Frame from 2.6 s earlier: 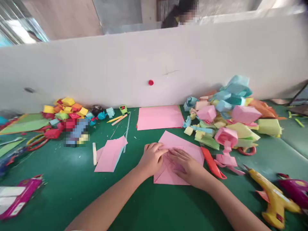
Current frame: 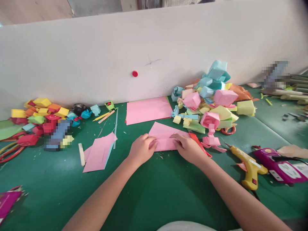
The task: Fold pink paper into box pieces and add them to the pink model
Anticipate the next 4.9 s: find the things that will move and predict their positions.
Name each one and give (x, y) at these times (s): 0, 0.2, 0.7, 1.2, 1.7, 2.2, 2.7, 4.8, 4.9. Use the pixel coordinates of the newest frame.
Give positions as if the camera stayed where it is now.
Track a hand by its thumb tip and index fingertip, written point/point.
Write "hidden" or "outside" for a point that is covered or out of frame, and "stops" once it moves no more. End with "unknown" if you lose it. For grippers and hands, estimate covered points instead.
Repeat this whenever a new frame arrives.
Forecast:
left hand: (156, 142)/(157, 140) (158, 146)/(160, 142) (159, 148)/(161, 142) (156, 158)/(161, 147) (155, 158)/(161, 149) (157, 162)/(161, 148) (153, 152)/(160, 150) outside (191, 173)/(193, 168)
right hand: (176, 142)/(169, 137) (176, 142)/(168, 136) (175, 153)/(168, 144) (174, 152)/(171, 141) (176, 150)/(171, 144) (181, 154)/(172, 147) (186, 154)/(172, 147) (185, 158)/(175, 152) (184, 158)/(175, 152)

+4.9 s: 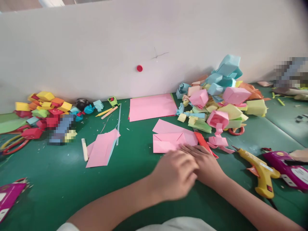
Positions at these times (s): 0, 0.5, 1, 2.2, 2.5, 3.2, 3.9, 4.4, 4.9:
pink paper square with folded corners: (169, 143) (169, 143) (170, 144) (171, 144) (171, 144) (172, 143) (172, 144) (173, 148) (175, 152)
left hand: (198, 173)/(200, 168) (164, 153)/(168, 151) (160, 155)/(167, 152) (169, 168)/(170, 152) (165, 148)/(164, 153) (164, 146)/(169, 132) (168, 140)/(169, 142) (170, 143)/(170, 142) (166, 150)/(169, 150)
right hand: (189, 157)/(179, 150) (183, 153)/(180, 151) (184, 154)/(180, 152) (174, 172)/(176, 150) (181, 160)/(178, 148) (178, 133)/(174, 130) (179, 145)/(172, 135) (178, 144)/(174, 139) (184, 148)/(176, 146)

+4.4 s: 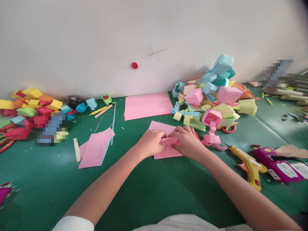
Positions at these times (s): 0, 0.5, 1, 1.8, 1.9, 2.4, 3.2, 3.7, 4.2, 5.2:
pink paper square with folded corners: (168, 147) (170, 151) (170, 153) (169, 153) (169, 153) (169, 153) (164, 148) (159, 151) (162, 150) (160, 142)
left hand: (165, 142)/(165, 141) (161, 149)/(164, 149) (168, 158)/(170, 149) (167, 171)/(167, 153) (167, 172)/(167, 153) (165, 165)/(167, 153) (151, 156)/(161, 155) (154, 171)/(162, 162) (161, 173)/(165, 161) (150, 151)/(154, 151)
right hand: (173, 143)/(169, 138) (179, 147)/(171, 145) (180, 160)/(171, 152) (177, 166)/(171, 154) (177, 166)/(171, 154) (177, 166)/(172, 154) (176, 148)/(167, 146) (176, 155)/(165, 152) (175, 166)/(166, 153) (173, 155)/(169, 150)

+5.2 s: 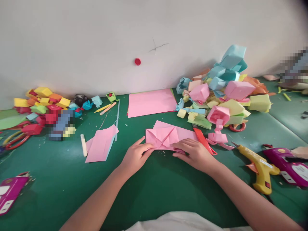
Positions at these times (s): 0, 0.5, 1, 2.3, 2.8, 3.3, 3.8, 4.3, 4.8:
pink paper square with folded corners: (162, 139) (162, 138) (162, 139) (160, 139) (161, 139) (162, 138) (161, 142) (163, 145) (164, 149)
left hand: (153, 148)/(157, 148) (149, 145)/(152, 134) (153, 149)/(156, 146) (162, 165)/(161, 147) (155, 149)/(158, 150) (156, 140)/(157, 128) (155, 138)/(154, 138) (151, 140)/(154, 143) (158, 156)/(163, 149)
right hand: (175, 153)/(171, 148) (177, 142)/(173, 137) (172, 147)/(167, 142) (172, 154)/(166, 145) (170, 156)/(168, 144) (168, 136)/(161, 127) (171, 138)/(164, 139) (177, 148)/(168, 141) (174, 151)/(165, 146)

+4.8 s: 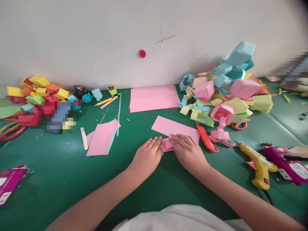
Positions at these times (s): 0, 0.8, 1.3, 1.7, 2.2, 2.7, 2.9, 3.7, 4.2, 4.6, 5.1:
left hand: (160, 151)/(165, 144) (161, 151)/(166, 143) (161, 150)/(165, 144) (157, 152)/(164, 145) (162, 151)/(163, 144) (161, 150)/(165, 140) (161, 150)/(165, 140) (161, 150)/(164, 143) (155, 145)/(161, 141) (152, 147)/(159, 142) (150, 153)/(159, 145)
right hand: (177, 146)/(168, 141) (180, 143)/(170, 141) (180, 140)/(170, 141) (182, 152)/(174, 149) (184, 146)/(174, 137) (183, 142)/(173, 137) (182, 141)/(175, 139) (183, 141)/(178, 141) (179, 139)/(172, 140) (179, 141)/(171, 142) (183, 145)/(171, 143)

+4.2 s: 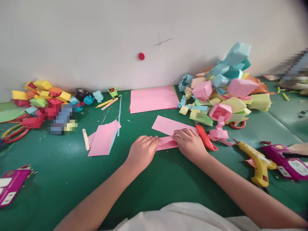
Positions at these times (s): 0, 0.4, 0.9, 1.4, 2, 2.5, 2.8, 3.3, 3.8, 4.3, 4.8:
pink paper square with folded corners: (165, 143) (164, 144) (165, 145) (158, 144) (161, 146) (163, 144) (165, 144) (167, 141) (166, 145) stops
left hand: (155, 144)/(161, 141) (152, 146)/(158, 142) (150, 152)/(159, 144) (151, 156)/(158, 145) (154, 168)/(158, 148) (151, 147)/(159, 138) (153, 148)/(163, 144) (152, 150)/(157, 152) (154, 149)/(161, 142) (142, 154)/(144, 160) (154, 160)/(159, 163)
right hand: (179, 138)/(172, 139) (178, 140)/(171, 141) (183, 144)/(171, 142) (156, 165)/(156, 142) (168, 155)/(167, 142) (172, 148)/(168, 138) (177, 143)/(168, 137) (181, 140)/(177, 124) (173, 141)/(170, 138) (187, 133)/(188, 135) (192, 134)/(185, 132)

